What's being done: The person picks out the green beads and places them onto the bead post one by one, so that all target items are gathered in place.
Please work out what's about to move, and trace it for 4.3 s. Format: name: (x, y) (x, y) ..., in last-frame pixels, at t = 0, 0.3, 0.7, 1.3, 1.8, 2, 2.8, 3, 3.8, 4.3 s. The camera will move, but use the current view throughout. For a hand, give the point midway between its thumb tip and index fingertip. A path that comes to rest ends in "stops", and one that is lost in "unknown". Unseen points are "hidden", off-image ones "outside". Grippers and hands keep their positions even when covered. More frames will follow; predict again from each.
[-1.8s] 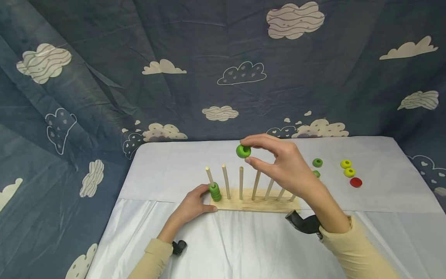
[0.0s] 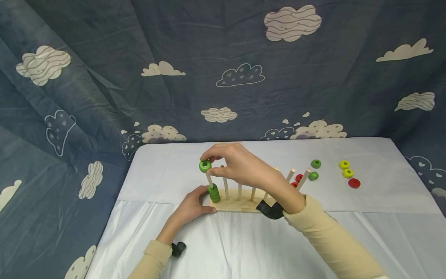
green wooden bead: (205, 166) (205, 169) (211, 185) stops
right hand: (213, 169) (213, 171) (214, 171) (220, 177) (231, 202) (238, 209) (275, 216) (289, 215) (317, 199) (321, 182)

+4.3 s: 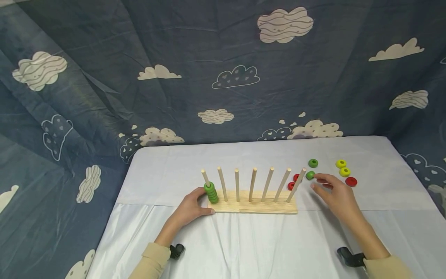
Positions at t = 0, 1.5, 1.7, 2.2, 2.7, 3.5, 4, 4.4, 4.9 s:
green wooden bead: (310, 175) (315, 177) (317, 177) (320, 174) (319, 164) (313, 150) (303, 145) (290, 144) (271, 146)
right hand: (318, 181) (318, 177) (320, 177) (324, 174) (322, 165) (316, 149) (307, 145) (294, 146) (276, 149)

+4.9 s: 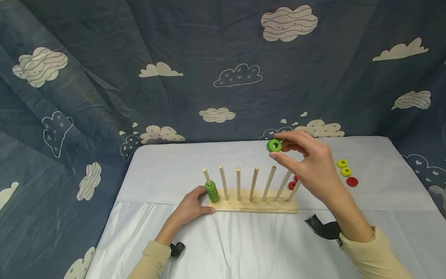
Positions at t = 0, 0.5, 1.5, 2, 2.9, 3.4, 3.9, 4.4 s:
green wooden bead: (275, 146) (256, 148) (220, 157) (208, 163) (204, 170) (204, 170) (209, 182) (209, 182)
right hand: (278, 149) (261, 153) (227, 160) (214, 165) (211, 171) (212, 171) (213, 168) (219, 181)

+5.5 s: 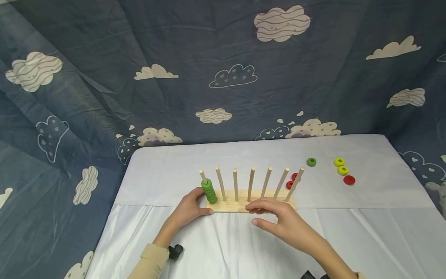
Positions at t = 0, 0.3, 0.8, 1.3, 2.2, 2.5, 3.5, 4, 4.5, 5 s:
right hand: (255, 214) (269, 213) (296, 208) (313, 187) (316, 161) (315, 159) (315, 163) (317, 166) (320, 165) (322, 159)

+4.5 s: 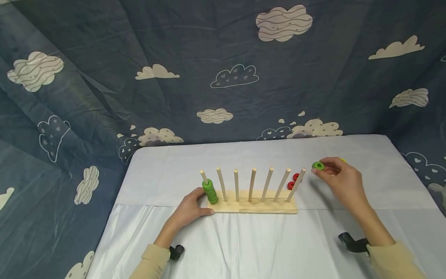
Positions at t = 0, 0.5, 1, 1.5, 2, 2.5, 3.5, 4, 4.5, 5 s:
green wooden bead: (318, 167) (321, 160) (319, 152) (308, 148) (288, 145) (268, 145) (222, 154) (207, 163) (200, 168) (201, 173)
right hand: (321, 166) (324, 160) (322, 152) (311, 148) (294, 147) (274, 148) (230, 158) (215, 166) (208, 170) (208, 174)

